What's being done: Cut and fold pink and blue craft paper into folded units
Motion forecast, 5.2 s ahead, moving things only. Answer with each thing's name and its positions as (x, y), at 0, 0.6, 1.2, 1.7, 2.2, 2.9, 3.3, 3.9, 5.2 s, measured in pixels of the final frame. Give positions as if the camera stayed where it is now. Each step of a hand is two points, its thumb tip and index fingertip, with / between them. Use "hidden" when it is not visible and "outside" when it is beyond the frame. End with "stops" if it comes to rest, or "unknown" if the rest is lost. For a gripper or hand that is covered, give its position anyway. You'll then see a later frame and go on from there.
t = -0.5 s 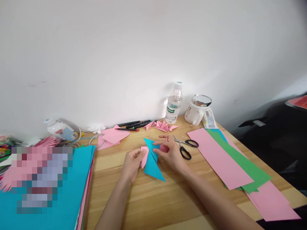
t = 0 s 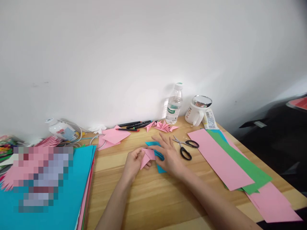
folded pink paper unit: (148, 156) (151, 153) (156, 156) (157, 156) (157, 156) (159, 159) (158, 160) (158, 158) (158, 162)
folded blue paper unit: (158, 156) (164, 174) (174, 177) (176, 176) (176, 178) (174, 186) (170, 187) (167, 186) (167, 187)
left hand: (149, 150)/(150, 152) (152, 156)/(153, 147) (152, 161)/(158, 152) (151, 163)/(158, 147) (150, 157)/(155, 145) (154, 155)/(157, 148) (152, 155)/(156, 149) (155, 160)/(159, 150) (156, 156)/(152, 160)
right hand: (157, 156)/(148, 149) (155, 151)/(150, 149) (156, 148)/(158, 156) (157, 146)/(159, 154) (156, 146)/(158, 154) (158, 148)/(167, 155) (155, 149)/(160, 157) (155, 147)/(157, 156) (154, 151)/(161, 159)

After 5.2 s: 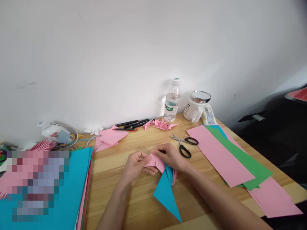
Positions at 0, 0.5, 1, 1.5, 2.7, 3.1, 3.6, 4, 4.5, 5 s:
folded pink paper unit: (156, 162) (156, 162) (156, 161) (156, 157) (154, 155) (155, 155) (155, 155) (156, 158) (156, 159) (156, 163)
folded blue paper unit: (166, 188) (164, 187) (166, 188) (166, 185) (161, 180) (161, 178) (162, 180) (167, 177) (167, 181) (162, 185)
left hand: (154, 156)/(151, 160) (154, 155)/(151, 159) (152, 159)/(154, 158) (145, 149)/(149, 156) (148, 152)/(153, 149) (148, 153)/(152, 148) (147, 154)/(151, 149) (146, 155)/(148, 151) (148, 155)/(151, 155) (155, 158)/(156, 161)
right hand: (152, 151)/(160, 159) (152, 151)/(155, 158) (153, 151)/(156, 157) (155, 147)/(159, 153) (152, 150)/(151, 150) (153, 148)/(152, 149) (152, 149)/(154, 152) (153, 152)/(153, 152) (152, 151)/(154, 151) (151, 150)/(150, 148)

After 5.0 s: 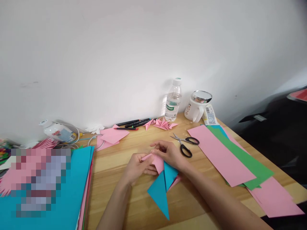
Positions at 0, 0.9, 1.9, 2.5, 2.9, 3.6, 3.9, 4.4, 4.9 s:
folded pink paper unit: (156, 162) (145, 162) (147, 158) (151, 161) (152, 162) (144, 157) (143, 157) (146, 155) (148, 155)
folded blue paper unit: (163, 184) (157, 174) (149, 147) (148, 152) (148, 152) (140, 146) (139, 147) (144, 147) (149, 147)
left hand: (156, 157)/(157, 160) (132, 157)/(149, 153) (143, 149)/(140, 154) (148, 152)/(146, 155) (149, 154)/(148, 155) (143, 151)/(142, 148) (142, 151)/(139, 153) (148, 152)/(146, 157) (150, 151)/(150, 150)
right hand: (152, 149)/(151, 147) (156, 165)/(151, 152) (158, 144)/(153, 137) (153, 152)/(152, 142) (152, 148)/(153, 141) (150, 155)/(148, 159) (149, 162)/(142, 159) (146, 159)/(151, 157) (148, 157)/(154, 152)

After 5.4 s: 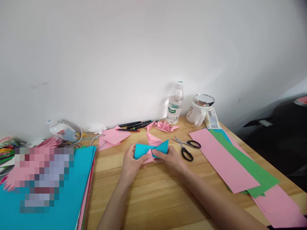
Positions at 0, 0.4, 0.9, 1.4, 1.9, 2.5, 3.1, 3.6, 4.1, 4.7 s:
folded blue paper unit: (151, 150) (155, 147) (156, 144) (155, 146) (155, 146) (154, 145) (151, 147) (156, 145) (157, 145) (151, 145)
left hand: (151, 153)/(143, 147) (149, 153)/(148, 155) (145, 152)/(148, 154) (147, 155)/(152, 156) (148, 155)/(154, 157) (147, 152)/(151, 154) (148, 152)/(144, 153) (147, 150)/(148, 148) (150, 151)/(149, 150) (147, 150)/(147, 149)
right hand: (152, 151)/(152, 152) (154, 149)/(155, 150) (157, 146)/(157, 148) (155, 149)/(159, 152) (156, 148)/(159, 151) (155, 149)/(158, 153) (153, 152)/(151, 148) (156, 147)/(154, 145) (158, 146)/(157, 147) (150, 152)/(152, 156)

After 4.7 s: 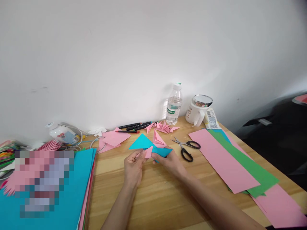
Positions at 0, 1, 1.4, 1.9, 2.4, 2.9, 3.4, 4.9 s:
left hand: (147, 152)/(147, 151) (146, 151)/(144, 150) (151, 154)/(151, 150) (147, 152)/(145, 150) (145, 151)/(142, 147) (144, 151)/(141, 148) (145, 151)/(142, 151) (145, 151)/(144, 151)
right hand: (150, 154)/(152, 157) (157, 150)/(152, 146) (161, 148)/(155, 146) (157, 150)/(152, 145) (157, 153)/(148, 148) (157, 155)/(146, 153) (155, 152)/(150, 150) (151, 160)/(146, 147)

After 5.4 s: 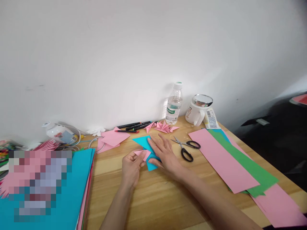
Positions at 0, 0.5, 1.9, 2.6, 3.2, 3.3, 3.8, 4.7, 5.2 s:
folded pink paper unit: (144, 155) (144, 155) (145, 154) (152, 149) (151, 149) (152, 149) (154, 151) (142, 152) (144, 153)
folded blue paper unit: (150, 151) (149, 151) (146, 157) (143, 154) (143, 153) (144, 153) (147, 156) (140, 154) (141, 153)
left hand: (148, 151)/(146, 151) (148, 152)/(145, 151) (147, 153)/(143, 154) (146, 151)/(139, 154) (144, 150)/(137, 155) (145, 151)/(139, 155) (147, 152)/(142, 157) (142, 151)/(134, 151) (142, 149)/(137, 151)
right hand: (149, 159)/(147, 140) (147, 161)/(146, 141) (152, 156)/(149, 160) (151, 158)/(146, 159) (159, 144)/(158, 146) (154, 148)/(153, 149) (153, 151)/(158, 157) (153, 158)/(143, 149) (150, 155)/(147, 153)

